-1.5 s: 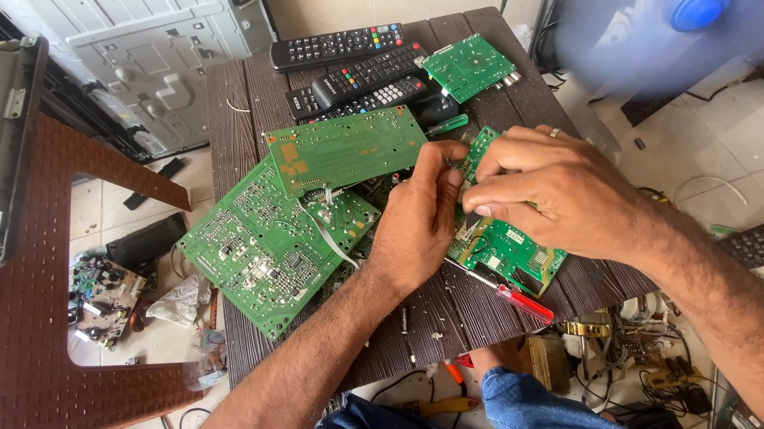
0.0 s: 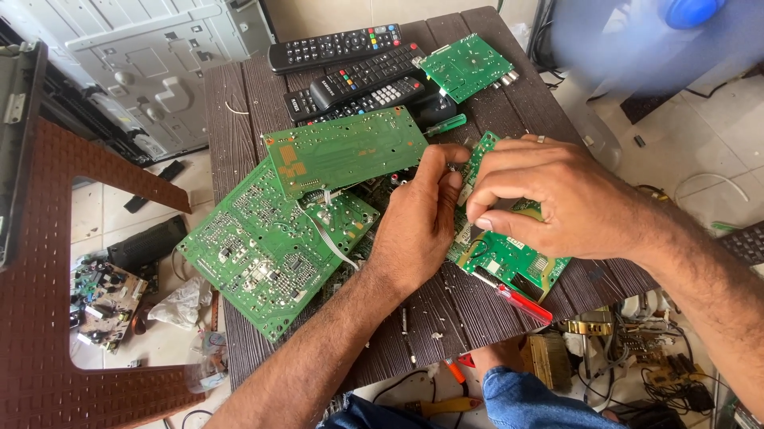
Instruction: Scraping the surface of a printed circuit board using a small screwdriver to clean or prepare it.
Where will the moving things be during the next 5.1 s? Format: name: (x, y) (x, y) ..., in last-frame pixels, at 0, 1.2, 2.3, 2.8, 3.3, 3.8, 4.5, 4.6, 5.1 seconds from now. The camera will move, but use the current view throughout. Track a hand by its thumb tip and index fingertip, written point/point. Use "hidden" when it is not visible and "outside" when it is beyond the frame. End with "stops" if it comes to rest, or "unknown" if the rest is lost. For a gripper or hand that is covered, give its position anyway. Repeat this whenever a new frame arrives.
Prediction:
small dark metal scraping tool: hidden (486, 218) (508, 212) (497, 215) (500, 213) (504, 217) (507, 229) (507, 233) (504, 241)
right hand: (475, 220)/(478, 220) (484, 212)/(481, 208) (486, 217)/(486, 217) (482, 212)/(480, 207) (475, 232)/(489, 213) (475, 226)/(501, 224) (474, 235)/(498, 233) (473, 238)/(497, 237) (473, 258)/(495, 243)

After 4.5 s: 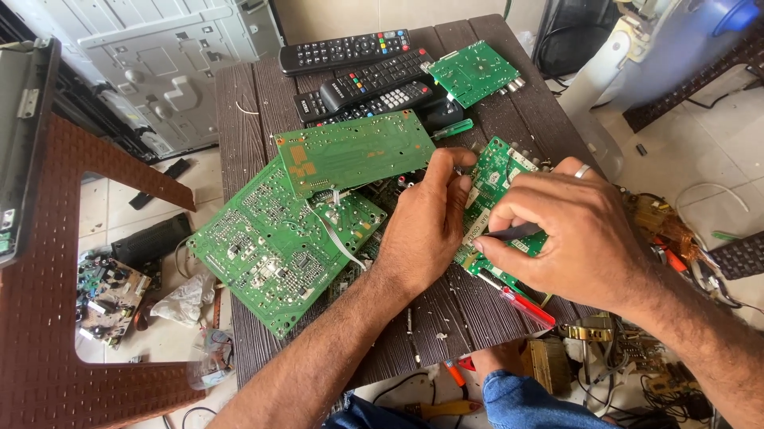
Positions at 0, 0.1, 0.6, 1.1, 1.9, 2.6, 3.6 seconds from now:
green circuit board with tan outline and ports: (510, 222) (510, 222) (509, 219) (517, 221) (526, 213) (520, 210) (530, 213)
small dark metal scraping tool: (512, 232) (513, 236) (509, 244) (586, 183) hidden hidden (522, 214)
left hand: (464, 182)/(469, 165) (464, 182)/(470, 167) (461, 178)/(467, 165) (464, 178)/(469, 166) (480, 183)/(473, 155) (478, 176)/(481, 159) (500, 194)/(494, 206)
right hand: (480, 237)/(503, 236) (479, 240)/(502, 239) (478, 260)/(500, 245) (548, 190)/(558, 174) (592, 224)/(592, 205) (506, 250)/(504, 238) (532, 227)/(525, 208)

